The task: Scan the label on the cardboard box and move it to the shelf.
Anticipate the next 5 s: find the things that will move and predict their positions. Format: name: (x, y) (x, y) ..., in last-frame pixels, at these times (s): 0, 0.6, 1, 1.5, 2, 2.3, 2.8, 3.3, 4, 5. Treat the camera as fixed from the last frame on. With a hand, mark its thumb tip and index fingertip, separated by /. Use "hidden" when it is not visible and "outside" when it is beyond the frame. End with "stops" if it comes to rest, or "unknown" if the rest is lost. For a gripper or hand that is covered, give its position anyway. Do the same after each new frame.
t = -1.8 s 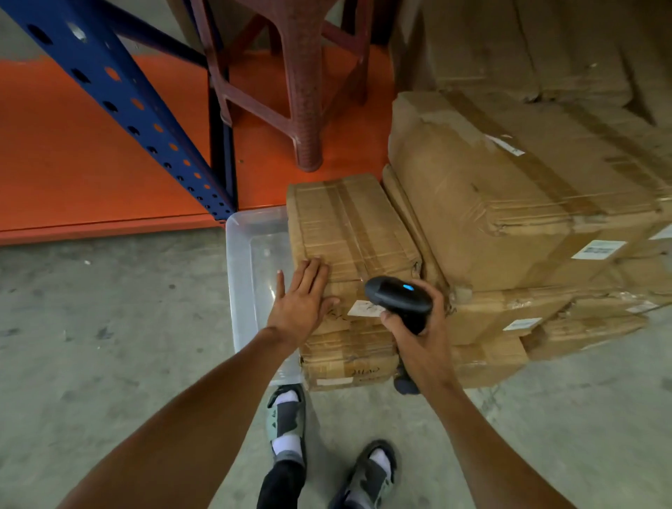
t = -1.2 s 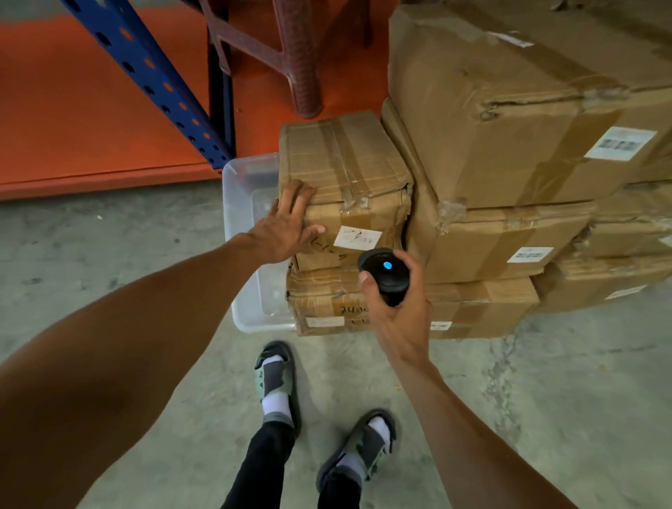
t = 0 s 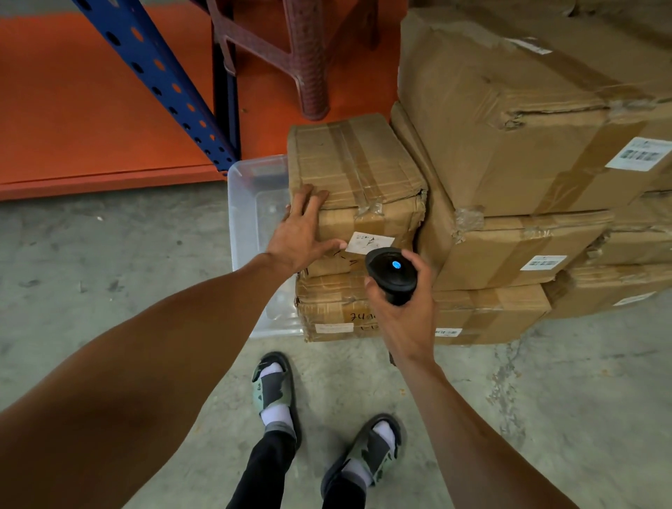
black handheld barcode scanner: (394, 283) (375, 273) (370, 265) stops
small worn cardboard box with tilted label: (355, 191) (290, 201) (282, 199) (256, 188) (260, 191) (263, 193) (180, 142) hidden hidden hidden
left hand: (347, 244)/(328, 192) (226, 239)/(233, 202) (225, 241)/(233, 201) (228, 198)/(216, 175) (232, 208)/(226, 188) (240, 198)/(228, 180) (148, 137)/(124, 98) unknown
right hand: (366, 282)/(401, 252) (362, 268)/(391, 243) (355, 256)/(387, 240) (262, 193)/(313, 172) (273, 214)/(308, 192) (290, 212)/(311, 193) (259, 164)/(299, 140) unknown

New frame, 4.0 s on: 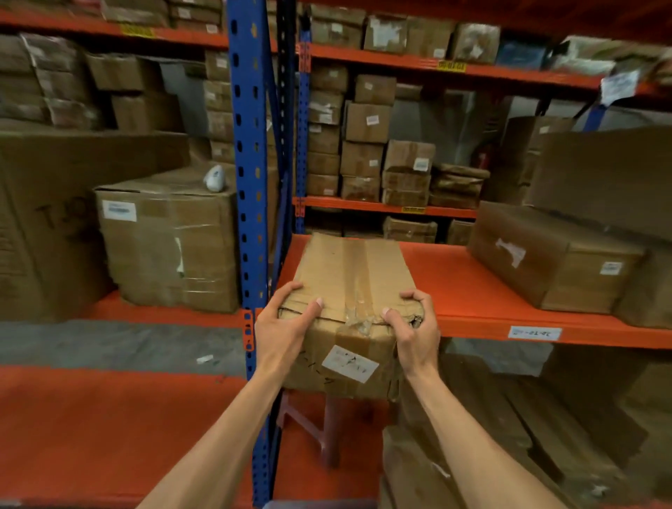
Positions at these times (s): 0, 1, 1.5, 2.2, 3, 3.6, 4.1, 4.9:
small worn cardboard box with tilted label: (350, 313) (321, 255) (315, 249) (312, 255) hidden hidden hidden hidden
left hand: (321, 300)/(305, 285) (295, 285)/(289, 257) (291, 275)/(287, 247) (308, 343)/(294, 326) outside outside outside outside
right hand: (386, 313)/(398, 297) (325, 290)/(333, 262) (320, 282)/(327, 254) (333, 339)/(348, 312) outside outside outside outside

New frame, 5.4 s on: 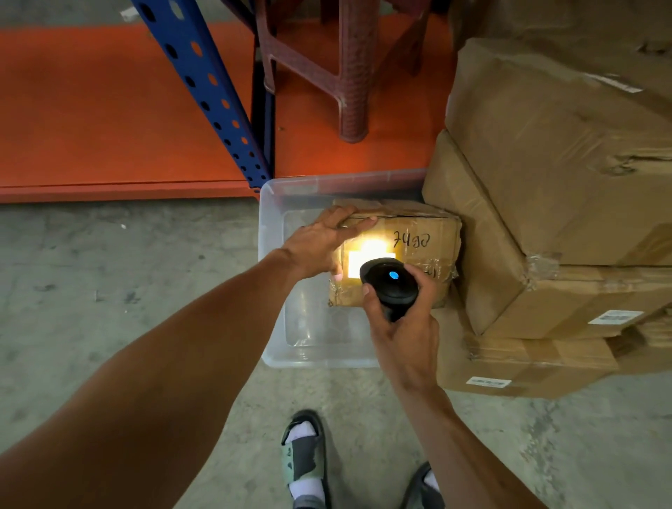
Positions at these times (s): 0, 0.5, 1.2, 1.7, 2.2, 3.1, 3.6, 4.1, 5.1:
black handheld barcode scanner: (392, 292) (397, 294) outside outside (660, 124) stops
small cardboard box with handwritten numbers: (397, 250) (394, 250) (389, 234) (387, 235) (386, 256) (375, 280) (364, 284) hidden hidden
left hand: (337, 276)/(372, 216) (334, 273)/(371, 217) (334, 230)/(376, 181) (329, 229)/(373, 178) (337, 270)/(374, 216) (361, 268)/(346, 248) (335, 251)/(310, 224) unknown
right hand: (363, 291)/(402, 264) (366, 287)/(410, 263) (658, 79)/outside (623, 97)/outside (414, 200)/(440, 186) (405, 270)/(424, 257) (420, 256)/(446, 234) unknown

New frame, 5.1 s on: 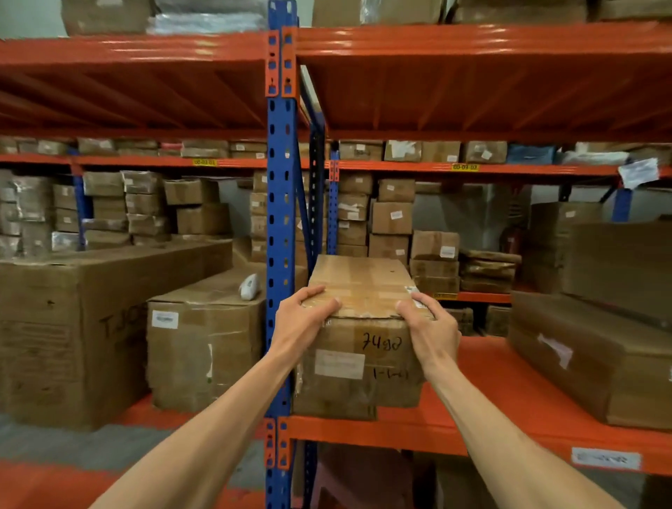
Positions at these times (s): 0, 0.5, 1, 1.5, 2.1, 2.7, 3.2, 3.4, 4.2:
small cardboard box with handwritten numbers: (362, 327) (338, 301) (336, 308) (338, 305) (332, 311) hidden hidden hidden hidden
left hand: (340, 299)/(329, 286) (328, 268)/(326, 268) (336, 313)/(332, 287) (332, 313)/(326, 286) outside outside outside outside outside
right hand: (398, 300)/(409, 290) (372, 278)/(377, 278) (347, 328)/(363, 295) (348, 342)/(356, 311) outside outside outside outside outside

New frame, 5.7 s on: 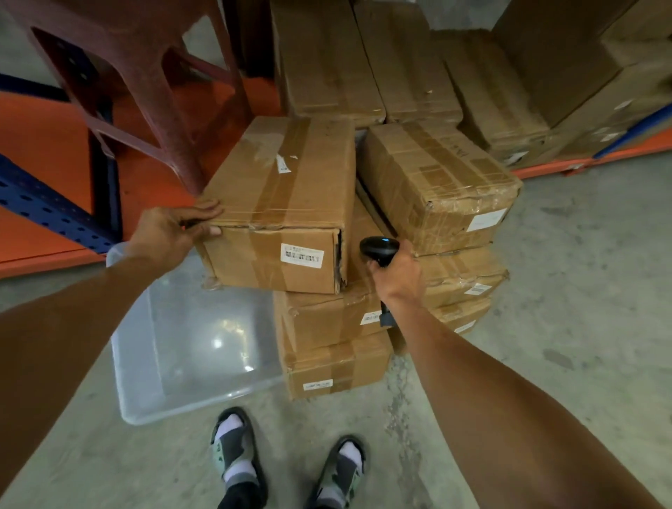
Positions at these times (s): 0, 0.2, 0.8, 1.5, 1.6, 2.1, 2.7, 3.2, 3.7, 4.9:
left hand: (218, 234)/(222, 210) (216, 232)/(217, 211) (226, 228)/(225, 209) (233, 204)/(225, 189) (237, 202)/(229, 187) (169, 179)/(171, 155) unknown
right hand: (372, 262)/(395, 247) (367, 257)/(392, 247) (309, 214)/(351, 199) (309, 213)/(327, 194) (320, 211)/(335, 191) (350, 192)/(371, 153) unknown

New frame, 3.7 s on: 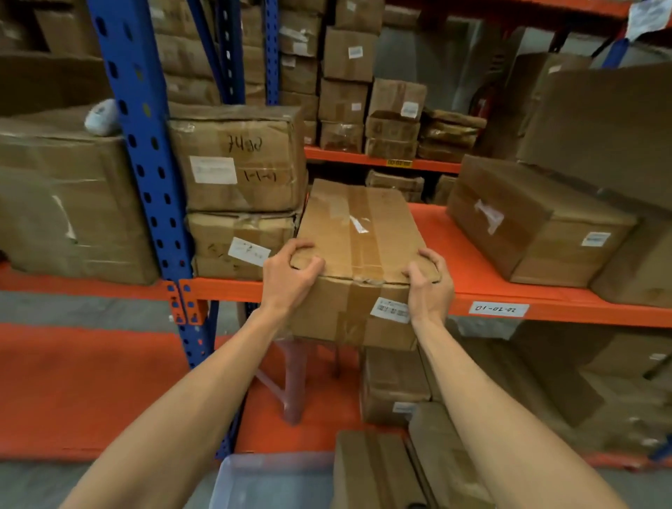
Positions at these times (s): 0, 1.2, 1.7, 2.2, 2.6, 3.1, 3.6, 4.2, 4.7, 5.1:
cardboard box with torn sticker on top: (357, 262) (357, 223) (365, 229) (365, 229) hidden hidden hidden hidden hidden hidden
long taped cardboard box with barcode label: (376, 470) (376, 470) (376, 470) (376, 470) (376, 470) (376, 470) (376, 470) (376, 470) outside outside
left hand: (318, 258)/(315, 246) (342, 248)/(319, 213) (362, 305)/(333, 285) (404, 503)/(373, 467) outside outside outside outside outside outside
right hand: (407, 266)/(415, 250) (375, 242)/(375, 217) (402, 303)/(416, 280) (453, 471)/(469, 453) outside outside/(433, 505) outside outside outside outside

